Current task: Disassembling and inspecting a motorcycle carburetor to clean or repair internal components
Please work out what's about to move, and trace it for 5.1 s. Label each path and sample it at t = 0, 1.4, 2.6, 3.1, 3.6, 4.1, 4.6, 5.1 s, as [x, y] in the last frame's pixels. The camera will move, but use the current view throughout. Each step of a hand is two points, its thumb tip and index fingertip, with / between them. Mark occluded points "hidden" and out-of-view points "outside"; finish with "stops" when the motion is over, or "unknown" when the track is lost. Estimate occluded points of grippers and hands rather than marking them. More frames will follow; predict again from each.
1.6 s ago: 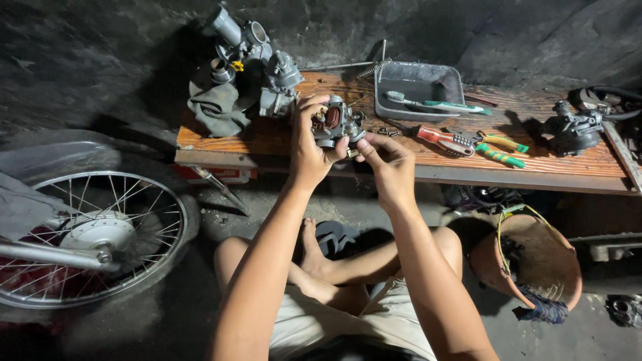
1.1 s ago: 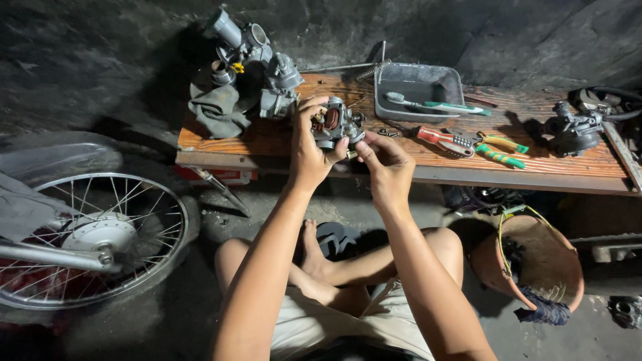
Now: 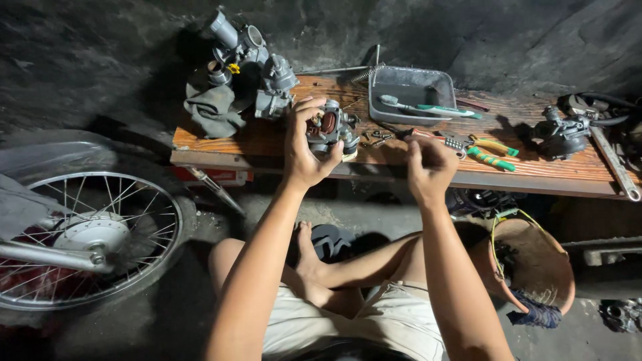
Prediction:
carburetor body with brown floats: [332, 130] [341, 131] stops
gray metal float bowl: [278, 73] [278, 73] [282, 70] [342, 116] [343, 123] stops
left hand: [345, 142]/[324, 116] [328, 154]/[338, 105] [292, 85]/[277, 61] [358, 133]/[345, 101] [353, 139]/[338, 107] [353, 141]/[327, 107] [354, 144]/[325, 108] [347, 143]/[324, 102]

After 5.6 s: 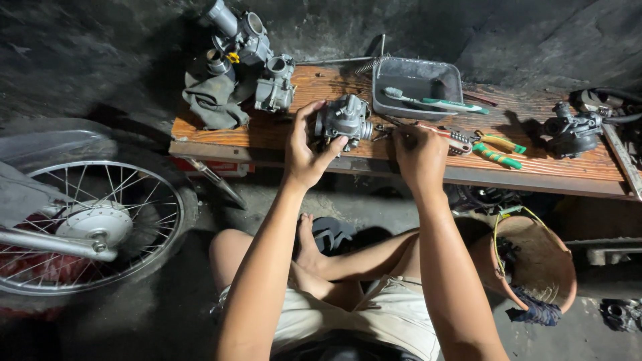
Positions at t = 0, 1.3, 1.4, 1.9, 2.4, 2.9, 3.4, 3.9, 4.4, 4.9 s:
carburetor body with brown floats: [343, 131] [347, 131] [347, 131] [347, 131] [347, 131] [349, 124] [301, 128] [312, 120] [300, 121] [335, 115]
gray metal float bowl: [346, 115] [347, 113] [346, 111] [280, 64] stops
left hand: [344, 138]/[321, 102] [363, 133]/[351, 93] [361, 129]/[347, 91] [303, 70]/[272, 46] [294, 74]/[272, 46] [366, 146]/[335, 92] [321, 143]/[280, 109] [331, 132]/[290, 107] [310, 135]/[268, 115] [358, 132]/[327, 94]
right hand: [395, 137]/[395, 134] [396, 134]/[398, 130] [397, 134]/[398, 128] [399, 135]/[397, 130] [398, 136]/[397, 130] [397, 135]/[398, 131] [399, 135]/[400, 131] [379, 133]/[379, 124] [336, 127]/[337, 120] [368, 104]/[379, 104]

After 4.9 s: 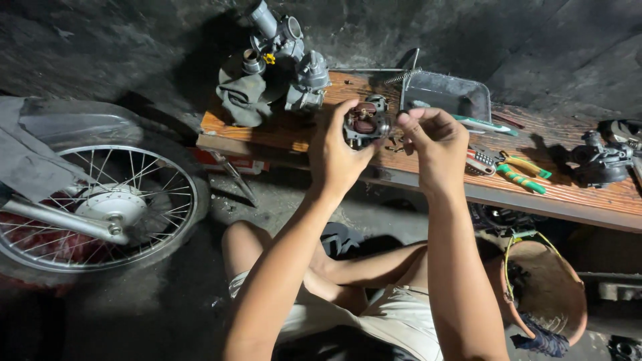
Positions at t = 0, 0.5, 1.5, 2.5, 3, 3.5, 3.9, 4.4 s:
gray-green rag: [244, 99] [244, 99] [275, 110] [315, 121] [333, 118] [328, 129] [340, 134] [349, 130]
small dark round diaphragm: [384, 124] [345, 115] hidden [321, 134] [345, 141] [343, 137] [349, 138] [362, 140]
left hand: [385, 141]/[360, 101] [297, 128]/[279, 79] [268, 118]/[259, 107] [306, 125]/[300, 119] [334, 127]/[324, 122] [328, 130]/[321, 119] [343, 137]/[333, 127] [354, 144]/[341, 135]
right hand: [399, 115]/[409, 116] [351, 116]/[354, 109] [275, 123]/[280, 114] [326, 132]/[336, 108] [342, 133]/[349, 134] [347, 136]/[344, 135] [358, 139]/[355, 138] [364, 139]/[372, 118]

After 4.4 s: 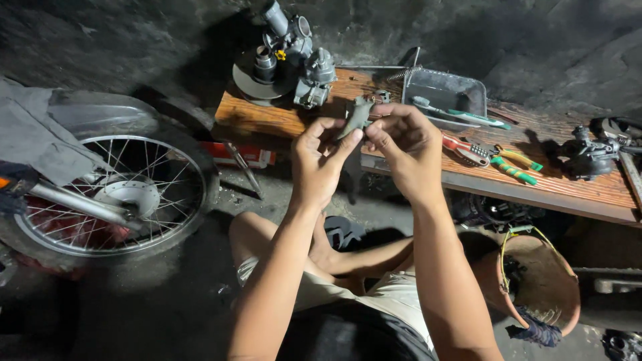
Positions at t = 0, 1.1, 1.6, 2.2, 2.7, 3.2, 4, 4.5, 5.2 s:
carburetor body with brown floats: [377, 101] [377, 101] [377, 101] [377, 101] [377, 101] [377, 101] [380, 108] [376, 121] [372, 131]
gray-green rag: [355, 120] [352, 124] [348, 122] [346, 131] [285, 84] [278, 78] stops
small dark round diaphragm: [367, 128] [361, 139] [363, 128] [387, 126] [406, 124] [402, 135] [402, 138] [403, 134] [375, 129]
left hand: [360, 132]/[348, 124] [355, 137]/[348, 130] [348, 134]/[340, 125] [350, 139]/[339, 131] [254, 51]/[241, 53] [333, 91]/[319, 72] [393, 120]/[372, 100] [368, 148]/[367, 116] [355, 157]/[372, 113]
right hand: [369, 127]/[377, 108] [358, 134]/[364, 128] [369, 125]/[361, 128] [353, 137]/[357, 133] [414, 126]/[414, 127] [405, 134]/[408, 127] [405, 142]/[408, 138] [407, 139]/[408, 136] [380, 132]/[378, 123]

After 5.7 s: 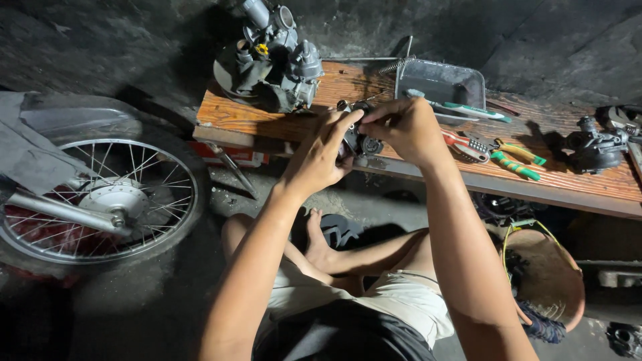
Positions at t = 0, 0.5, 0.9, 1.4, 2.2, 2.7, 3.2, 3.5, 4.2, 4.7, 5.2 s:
carburetor body with brown floats: [359, 131] [360, 132] [360, 132] [358, 131] [358, 122] [345, 120] [366, 109] [370, 107] [363, 101] stops
gray-green rag: [258, 76] [258, 76] [258, 76] [258, 76] [258, 76] [258, 76] [258, 76] [258, 76] [258, 76] [253, 73] [339, 128]
small silver valve cover: hidden hidden hidden hidden hidden hidden [412, 95] [397, 98] [359, 85] [324, 91] [340, 102]
left hand: [347, 158]/[362, 113] [349, 158]/[362, 111] [351, 158]/[364, 113] [349, 158]/[358, 122] [356, 149]/[354, 116] [348, 146]/[335, 113] [368, 135]/[369, 108] [376, 137]/[371, 99] [341, 111]/[346, 95] [252, 82]/[240, 77] [334, 130]/[325, 123]
right hand: [362, 129]/[361, 119] [362, 130]/[364, 121] [365, 131]/[367, 120] [415, 114]/[410, 109] [385, 119]/[384, 103] [376, 113]/[376, 107] [421, 98]/[418, 100] [409, 101]/[405, 103] [370, 89]/[367, 91] [334, 92]/[332, 96] [347, 108]/[344, 110]

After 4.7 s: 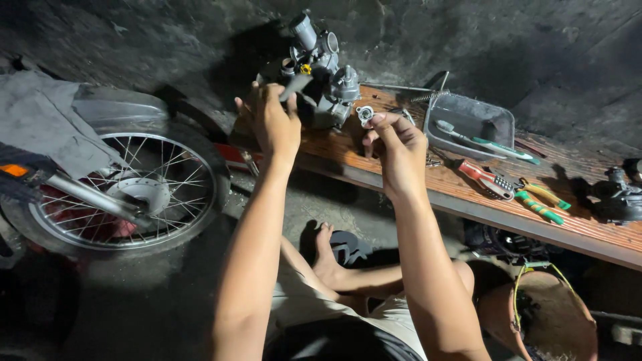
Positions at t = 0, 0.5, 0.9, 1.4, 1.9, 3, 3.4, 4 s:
gray-green rag: [296, 88] [380, 152] [384, 144] [398, 147] [419, 164] [423, 186] [421, 180] [442, 181]
small silver valve cover: [365, 114] [381, 127] [396, 139] [409, 145] [428, 166] [418, 173] stops
left hand: [293, 97]/[283, 91] [376, 154]/[366, 146] [374, 146]/[376, 140] [388, 152]/[388, 141] [411, 162]/[410, 152] [425, 189]/[420, 163] [430, 189]/[425, 167] [425, 185]/[418, 159]
right hand: [375, 117]/[372, 120] [388, 133]/[384, 135] [400, 144]/[393, 149] [417, 153]/[411, 154] [428, 173]/[426, 177] [438, 171]/[442, 165] [421, 177]/[431, 168] [458, 174]/[463, 168]

